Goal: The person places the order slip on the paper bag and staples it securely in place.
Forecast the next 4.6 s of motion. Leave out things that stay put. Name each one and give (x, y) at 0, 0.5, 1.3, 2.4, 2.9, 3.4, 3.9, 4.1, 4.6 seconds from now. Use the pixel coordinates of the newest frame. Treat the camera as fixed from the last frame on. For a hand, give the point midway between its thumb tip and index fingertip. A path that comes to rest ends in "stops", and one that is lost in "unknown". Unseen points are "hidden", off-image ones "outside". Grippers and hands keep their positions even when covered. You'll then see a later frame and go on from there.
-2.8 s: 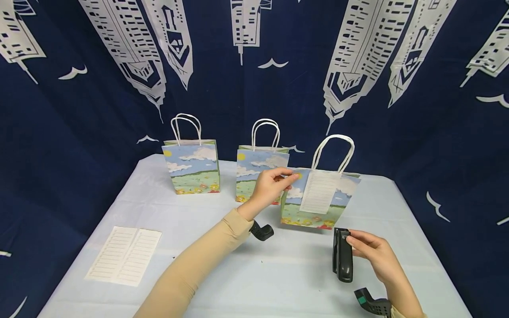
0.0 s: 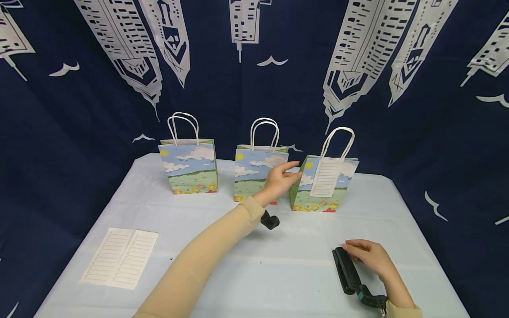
landscape-print paper bag: (257, 172) (257, 172) (257, 172) (261, 177) (256, 183) (257, 208) (259, 226) (260, 232) (261, 236)
left hand: (307, 168) (292, 171) (249, 171) (242, 173) (238, 180) (235, 199) (235, 217) (236, 224) (236, 232)
right hand: (350, 244) (342, 223) (323, 205) (306, 215) (303, 216) (300, 218) (297, 220) (299, 220) (298, 225)

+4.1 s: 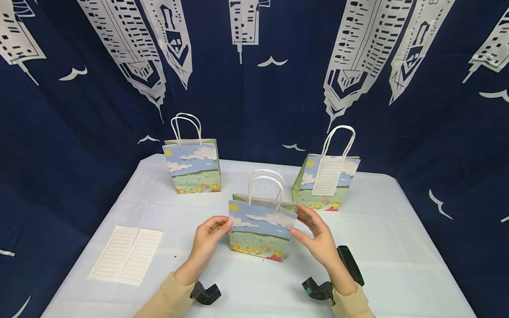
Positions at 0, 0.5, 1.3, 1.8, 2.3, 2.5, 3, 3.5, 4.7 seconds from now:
white lined order slip: (141, 256) (141, 256) (141, 256) (141, 256) (141, 256) (141, 256) (149, 254) (149, 254) (182, 246)
left hand: (237, 222) (237, 230) (192, 223) (166, 224) (160, 230) (157, 232) (156, 233) (154, 232) (175, 220)

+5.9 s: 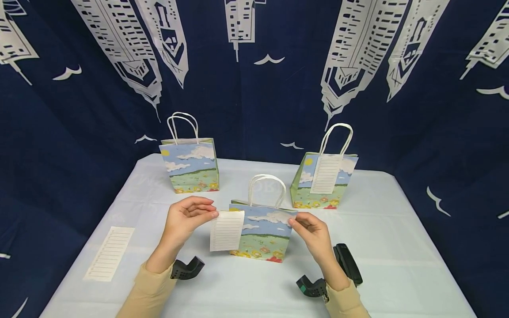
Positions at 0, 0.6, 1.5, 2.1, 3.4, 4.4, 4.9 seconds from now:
white lined order slip: (227, 231) (244, 224) (256, 224) (257, 224) stops
left hand: (220, 209) (237, 207) (249, 205) (252, 206) (256, 205) stops
right hand: (296, 221) (296, 221) (293, 215) (282, 207) (281, 206) (281, 206) (290, 207)

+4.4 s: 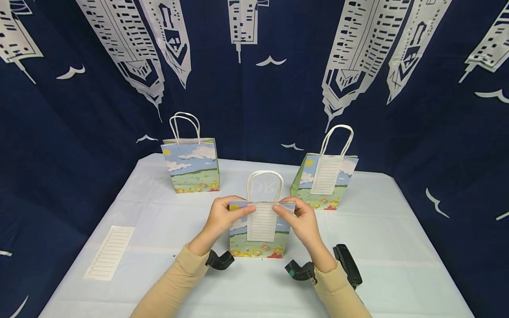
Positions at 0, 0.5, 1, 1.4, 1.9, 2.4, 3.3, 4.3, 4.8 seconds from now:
black stapler: (348, 266) (348, 266) (348, 266) (348, 266) (348, 266) (348, 266) (347, 266) (346, 265) (339, 253)
right hand: (282, 206) (291, 207) (313, 210) (323, 217) (338, 227) (344, 233) (346, 242) (346, 243) (339, 231)

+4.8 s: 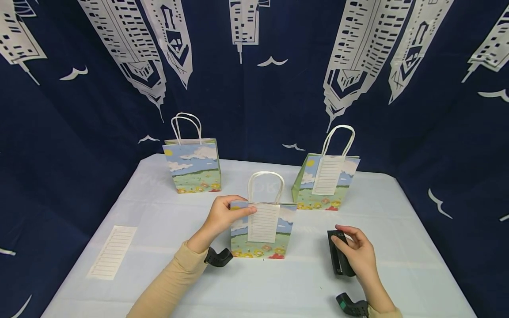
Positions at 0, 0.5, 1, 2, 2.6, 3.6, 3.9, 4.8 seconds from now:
black stapler: (340, 254) (330, 244) (324, 238) (303, 221) (292, 208) (270, 195) (267, 196) hidden
right hand: (340, 232) (329, 222) (323, 218) (305, 204) (297, 192) (277, 185) (272, 185) unknown

